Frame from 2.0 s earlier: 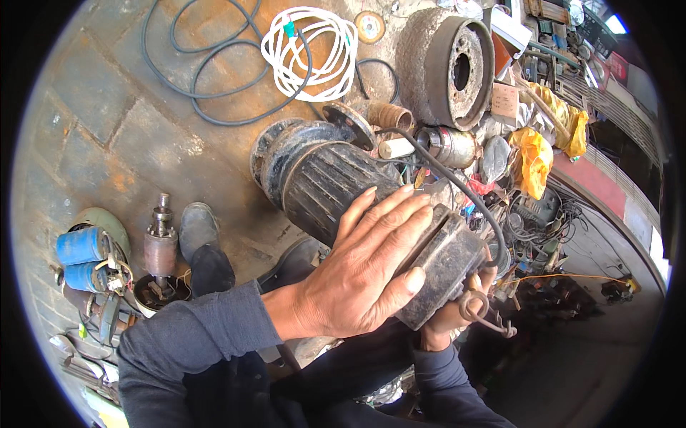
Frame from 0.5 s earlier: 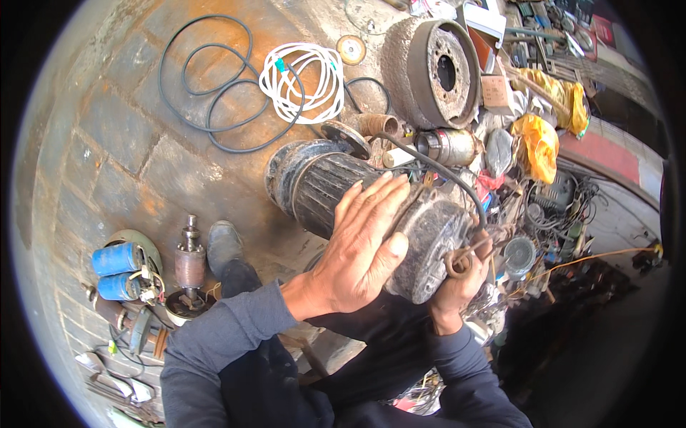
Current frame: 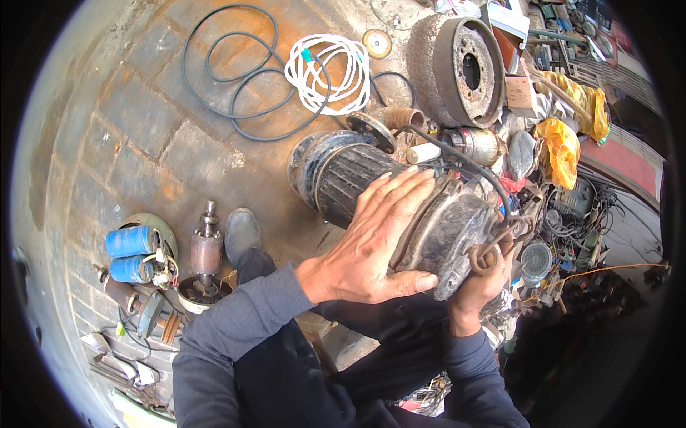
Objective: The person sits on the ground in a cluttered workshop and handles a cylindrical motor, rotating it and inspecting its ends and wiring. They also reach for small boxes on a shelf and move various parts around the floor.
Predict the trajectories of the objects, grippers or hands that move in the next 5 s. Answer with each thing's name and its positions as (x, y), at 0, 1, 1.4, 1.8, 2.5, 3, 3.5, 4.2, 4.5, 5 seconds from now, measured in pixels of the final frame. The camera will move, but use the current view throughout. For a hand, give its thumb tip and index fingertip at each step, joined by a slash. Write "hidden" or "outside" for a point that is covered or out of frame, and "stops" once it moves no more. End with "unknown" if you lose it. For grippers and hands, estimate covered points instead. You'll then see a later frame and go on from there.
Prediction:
black ribbed pump motor body: (356, 184) (368, 188) (439, 242) (440, 223) (402, 201) (430, 209) (436, 204) (465, 220) (464, 223) (466, 218)
round motor end cap with lifting rings: (452, 241) (442, 241) (457, 246) (437, 237) (410, 226) (443, 240) (442, 241) (453, 246) (389, 247) (326, 216)
left hand: (431, 285)/(430, 183) (437, 285)/(458, 195) (450, 281)/(436, 169) (465, 285)/(428, 150) (392, 223)/(362, 123) (469, 259)/(423, 148) (470, 257)/(410, 146) (454, 228)/(402, 147) (415, 216)/(371, 142) (347, 185)/(337, 128)
right hand: (491, 249)/(496, 224) (493, 243)/(496, 214) (488, 244)/(489, 211) (457, 290)/(470, 223) (401, 285)/(455, 214) (407, 288)/(470, 213) (408, 295)/(475, 216) (437, 316)/(498, 223) (441, 330)/(510, 223) (423, 285)/(449, 269)

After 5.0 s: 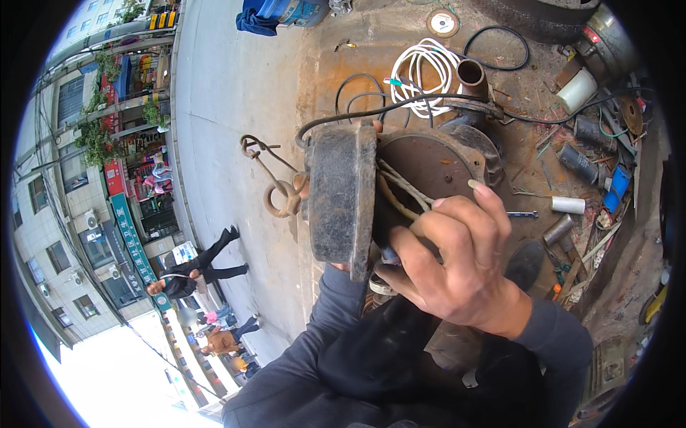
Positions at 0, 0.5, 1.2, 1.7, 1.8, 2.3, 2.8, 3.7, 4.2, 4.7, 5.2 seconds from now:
black ribbed pump motor body: (439, 177) (439, 177) (439, 177) (439, 177) (439, 177) (439, 177) (467, 178) (450, 175) (450, 175) (450, 175) (510, 179)
round motor end cap with lifting rings: (341, 198) (375, 180) (384, 176) (375, 182) (373, 183) (373, 193) (384, 198) (328, 191) (314, 190) (353, 196) (383, 197)
black cylindrical capacitor: (390, 248) (403, 236) (408, 231) (411, 228) (409, 226) (423, 236) (420, 236) (414, 237) (398, 235) hidden hidden
left hand: (313, 179)/(344, 145) (317, 173)/(346, 143) (309, 175)/(352, 147) (324, 174)/(348, 141) (325, 173)/(348, 138) (312, 197)/(339, 157) (306, 198)/(327, 144) (299, 209)/(326, 165) (309, 221)/(333, 181) (309, 210)/(330, 165) (311, 199)/(329, 145)
right hand: (391, 254)/(404, 236) (399, 246)/(428, 225) (394, 245)/(409, 214) (396, 232)/(430, 202) (398, 232)/(421, 201) (402, 236)/(428, 202) (434, 260)/(475, 180) (452, 236)/(460, 200) (426, 215)/(435, 191) (431, 213)/(444, 177) (464, 272)/(490, 166)

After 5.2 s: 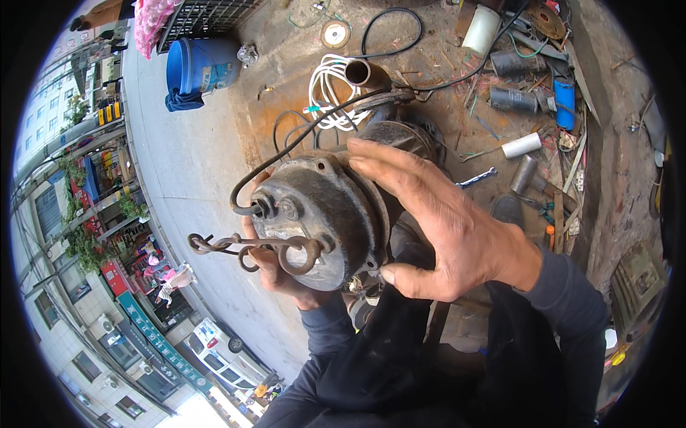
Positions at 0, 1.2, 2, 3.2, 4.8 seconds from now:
black ribbed pump motor body: (391, 160) (307, 182) (330, 199) (320, 210) (329, 188)
round motor end cap with lifting rings: (313, 223) (315, 228) (365, 189) (292, 236) (300, 227)
left hand: (246, 248)/(255, 196) (281, 240)/(282, 168) (334, 274)/(295, 187) (334, 260)/(295, 217) (346, 258)/(309, 214)
right hand: (398, 265)/(362, 160) (352, 284)/(284, 177) (324, 200)/(311, 88) (274, 260)/(179, 186) (317, 239)/(253, 162)

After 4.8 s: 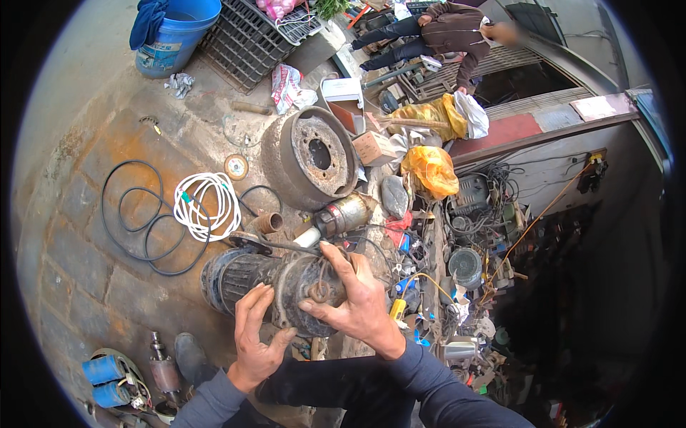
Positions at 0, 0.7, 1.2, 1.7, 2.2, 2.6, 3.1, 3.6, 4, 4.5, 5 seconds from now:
black ribbed pump motor body: (249, 281) (244, 283) (237, 290) stops
round motor end cap with lifting rings: (313, 293) (314, 294) (348, 280) (372, 270) (378, 266) (375, 271) (383, 265) (391, 261) (388, 260) (380, 261) (376, 266)
black cylindrical capacitor: hidden hidden hidden hidden (320, 306) (317, 308) (318, 308) (327, 311) (327, 280) hidden hidden
left hand: (297, 330)/(271, 292) (296, 330)/(273, 292) (307, 332)/(290, 284) (319, 311)/(311, 285) (327, 330)/(306, 282) (324, 336)/(304, 282) (325, 337)/(305, 282) (325, 328)/(318, 286) (329, 297)/(333, 278) (360, 306)/(350, 261) (353, 302)/(338, 266)
right hand: (305, 307)/(330, 243) (308, 299)/(327, 244) (357, 269)/(366, 223) (401, 250)/(372, 219) (407, 243)/(373, 218) (399, 242)/(378, 221) (415, 237)/(379, 221) (419, 237)/(388, 219) (399, 250)/(393, 228) (399, 252)/(394, 230) (393, 255)/(381, 227)

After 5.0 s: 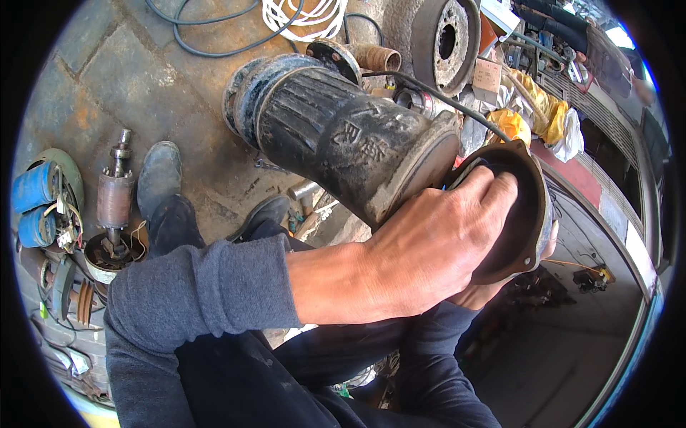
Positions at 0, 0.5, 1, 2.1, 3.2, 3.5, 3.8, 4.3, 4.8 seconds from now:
black ribbed pump motor body: (332, 131) (332, 131) (332, 131) (311, 112) (306, 110) (302, 115) (306, 121) (310, 126) (304, 112)
round motor end cap with lifting rings: (502, 211) (499, 214) (487, 210) (440, 194) (453, 198) (480, 205) (489, 204) (496, 206) (463, 207)
left hand: (476, 241)/(499, 187) (456, 242)/(489, 184) (450, 240)/(478, 191) (391, 262)/(443, 128) (388, 249)/(443, 121) (390, 231)/(445, 125) (408, 221)/(450, 139) (456, 208)/(459, 179) (408, 218)/(438, 127)
right hand: (540, 221)/(533, 175) (551, 223)/(526, 159) (534, 216)/(518, 156) (432, 216)/(502, 151) (485, 209)/(515, 156) (530, 196)/(526, 157) (514, 195)/(516, 160) (519, 205)/(520, 161) (497, 211)/(518, 158)

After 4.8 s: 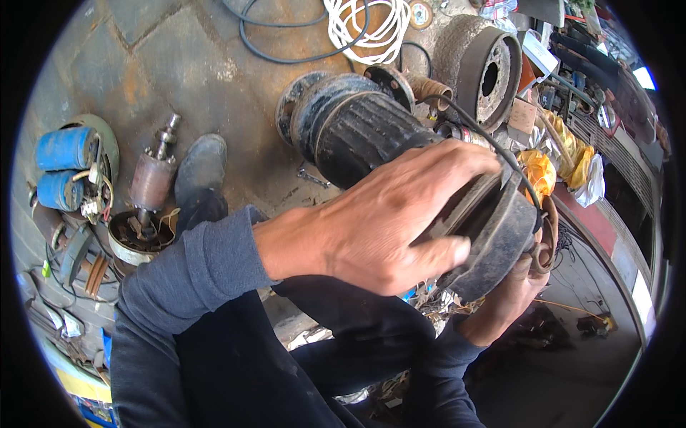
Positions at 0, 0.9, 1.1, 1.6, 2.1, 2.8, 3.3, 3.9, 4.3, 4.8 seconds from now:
black ribbed pump motor body: (370, 137) (380, 137) (384, 137) (415, 152) (435, 189) (431, 189) (431, 192) (433, 193) (436, 199) (442, 232)
round motor end cap with lifting rings: (495, 244) (467, 229) (466, 228) (482, 236) (506, 246) (495, 246) (494, 244) (489, 241) (492, 245) (490, 239)
left hand: (455, 249)/(493, 175) (442, 293)/(499, 175) (439, 290)/(496, 173) (453, 290)/(520, 194) (497, 263)/(505, 143) (492, 241)/(519, 130) (490, 240)/(529, 138) (497, 255)/(517, 101) (497, 252)/(513, 100) (480, 213)/(502, 124)
right hand: (527, 252)/(546, 204) (478, 244)/(533, 196) (475, 242)/(532, 197) (472, 256)/(538, 196) (425, 293)/(480, 215) (407, 277)/(486, 211) (403, 274)/(489, 211) (394, 270)/(492, 216) (393, 265)/(487, 213) (342, 269)/(346, 253)

